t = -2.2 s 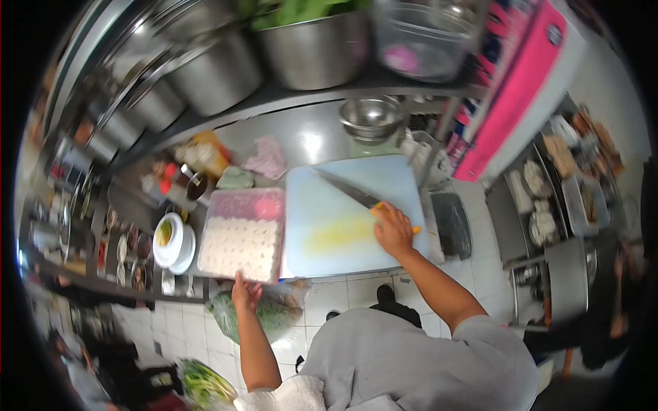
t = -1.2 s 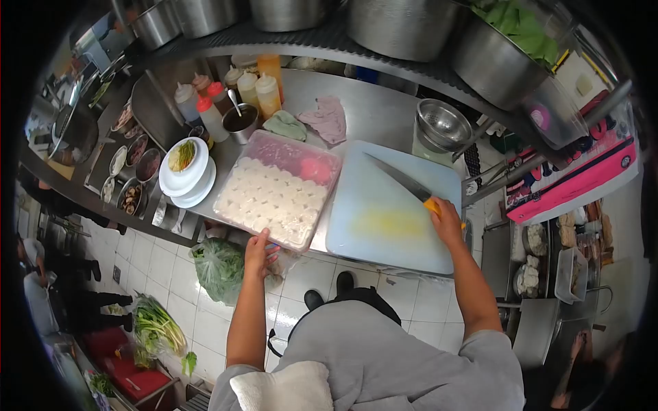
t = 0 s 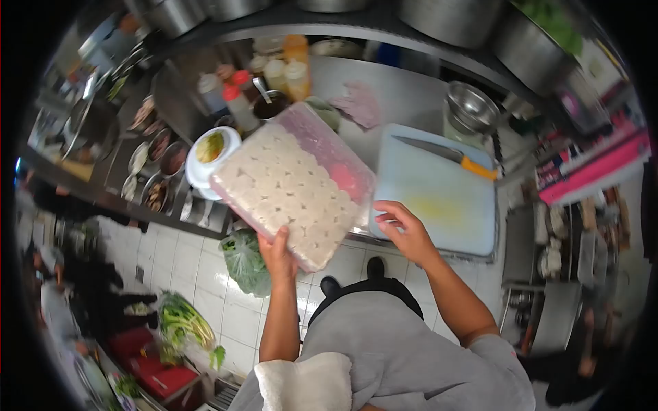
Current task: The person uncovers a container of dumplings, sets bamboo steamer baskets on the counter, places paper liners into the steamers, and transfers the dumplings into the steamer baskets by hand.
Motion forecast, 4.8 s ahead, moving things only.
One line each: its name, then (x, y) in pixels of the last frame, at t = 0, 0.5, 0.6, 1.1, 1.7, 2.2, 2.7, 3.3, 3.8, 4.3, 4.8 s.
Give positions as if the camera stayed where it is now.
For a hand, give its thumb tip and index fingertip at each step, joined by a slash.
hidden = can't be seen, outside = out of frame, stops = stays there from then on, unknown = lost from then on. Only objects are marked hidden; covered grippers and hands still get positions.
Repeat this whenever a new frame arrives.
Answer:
clear container of dumplings: (293, 185) (408, 214) (410, 215) (405, 212) (411, 210) (410, 220) (401, 212) (401, 212) (401, 212) (406, 205) (399, 205)
pink plastic lid: (331, 149) (407, 207) (411, 209) (406, 207) (413, 206) (457, 172) (519, 168) (505, 167) (416, 122) (291, 231) (272, 240)
left hand: (285, 226)/(270, 211) (390, 255)/(406, 241) (402, 257)/(413, 244) (356, 241)/(346, 228) (368, 224)/(360, 231) (382, 231)/(381, 210) (407, 185)/(401, 179) (406, 186)/(399, 185) (318, 184)/(310, 170) (238, 282)/(241, 271) (222, 269)/(226, 261)
right hand: (383, 224)/(377, 205) (484, 233)/(458, 225) (469, 241)/(459, 234) (456, 241)/(465, 225) (443, 256)/(459, 226) (528, 230)/(525, 207) (543, 240)/(546, 229) (535, 241)/(538, 227) (465, 221)/(457, 210) (465, 240)/(471, 228) (450, 257)/(430, 260)

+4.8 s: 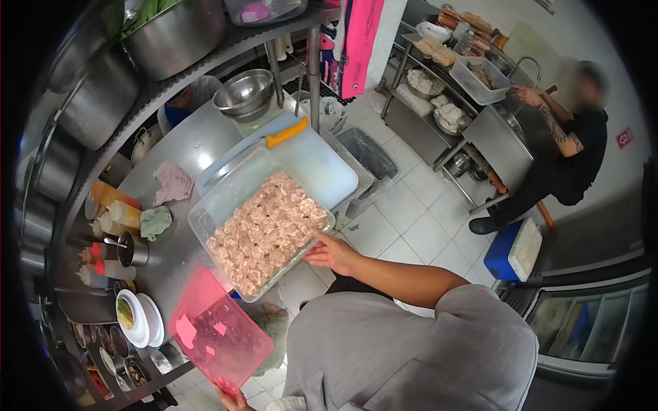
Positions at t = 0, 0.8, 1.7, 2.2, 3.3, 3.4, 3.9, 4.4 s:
clear container of dumplings: (261, 222) (268, 229) (190, 271) stops
pink plastic lid: (219, 331) (212, 319) (168, 245) stops
left hand: (213, 381)/(211, 373) (204, 373)/(199, 364) (171, 338)/(181, 323) (182, 329)/(178, 323) unknown
right hand: (316, 228)/(311, 241) (321, 242)/(305, 237) (219, 289)/(222, 296) (182, 255)/(179, 258) unknown

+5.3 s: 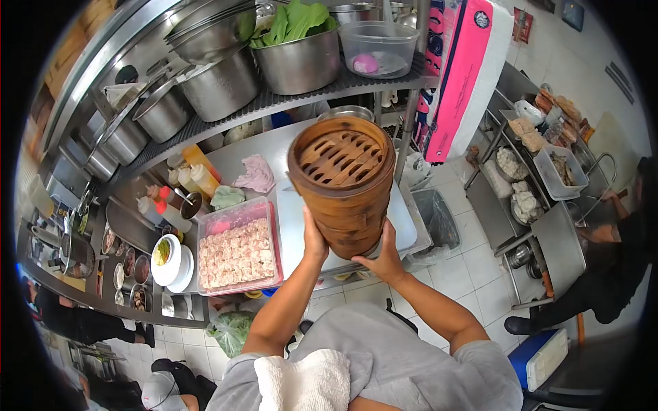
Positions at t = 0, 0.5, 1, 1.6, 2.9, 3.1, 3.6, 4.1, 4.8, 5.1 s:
stack of dark bamboo steamers: (344, 190) (369, 183) (334, 186) stops
dark-rimmed bamboo steamer basket: hidden hidden hidden hidden hidden hidden (289, 208) (296, 208) (283, 204) (136, 174)
left hand: (302, 204)/(320, 191) (319, 186)/(329, 180) unknown
right hand: (354, 257)/(385, 215) (367, 244)/(399, 211) (179, 41)/outside unknown

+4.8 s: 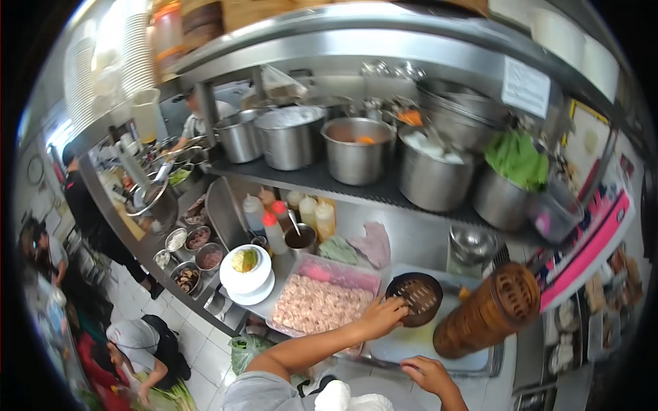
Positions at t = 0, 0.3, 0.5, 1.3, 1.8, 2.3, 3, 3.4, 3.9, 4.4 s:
stack of dark bamboo steamers: (486, 311) (486, 311) (486, 311) (486, 311) (486, 311) (486, 311) (486, 311) (499, 311) (507, 301) (509, 312)
dark-rimmed bamboo steamer basket: (413, 299) (339, 220) (242, 175) hidden hidden hidden hidden hidden hidden hidden
left hand: (400, 322)/(403, 310) (313, 279)/(309, 255) (244, 243)/(223, 222) unknown
right hand: (405, 368)/(403, 361) (444, 302)/(441, 280) outside unknown

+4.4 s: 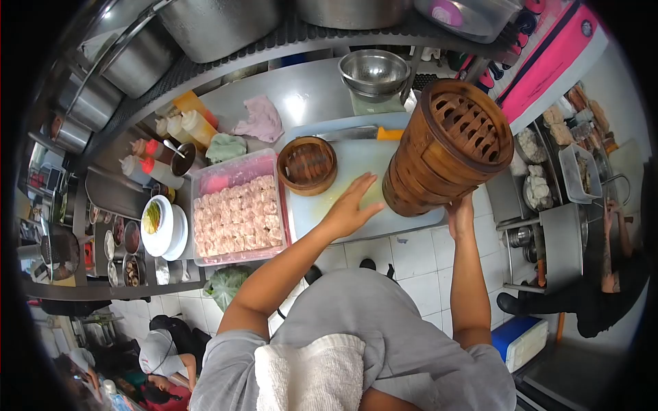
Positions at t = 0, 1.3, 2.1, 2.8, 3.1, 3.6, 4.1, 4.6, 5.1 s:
stack of dark bamboo steamers: (444, 149) (380, 109) (383, 110) (377, 134) stops
brown bamboo steamer basket: hidden hidden hidden hidden hidden (385, 232) (386, 210) stops
brown bamboo steamer basket: hidden hidden hidden (382, 193) (318, 207) (414, 209) (439, 186) (425, 175) (425, 174)
left hand: (381, 200)/(374, 172) (329, 75)/(350, 91) (337, 56)/(346, 71) (322, 206)/(328, 171) (275, 216)/(296, 204) (371, 212)/(365, 192) (376, 241)/(371, 207) (371, 256)/(375, 232) (305, 257)/(306, 235)
right hand: (472, 181)/(458, 170) (407, 147)/(406, 148) (441, 91)/(434, 80) (432, 241)/(434, 198) (350, 229)/(362, 202) (438, 220)/(437, 204) (461, 192)/(460, 187) (448, 171)/(453, 172) (574, 69)/(565, 54)

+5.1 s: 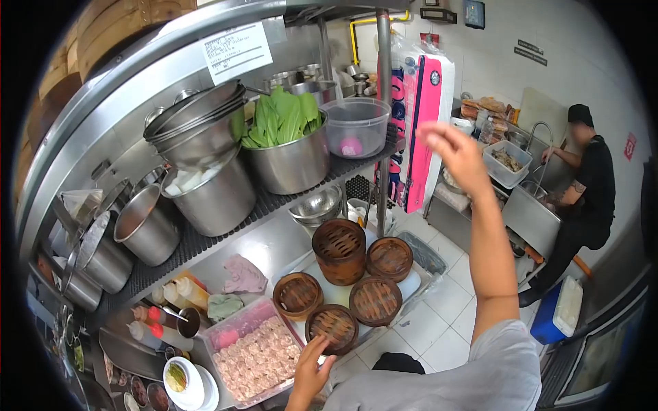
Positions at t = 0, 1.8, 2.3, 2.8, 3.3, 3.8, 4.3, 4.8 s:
white paper tub: hidden outside outside outside outside (218, 318) outside outside
left hand: (336, 356)/(328, 340) (325, 366)/(317, 357) unknown
right hand: (430, 135)/(423, 127) outside unknown

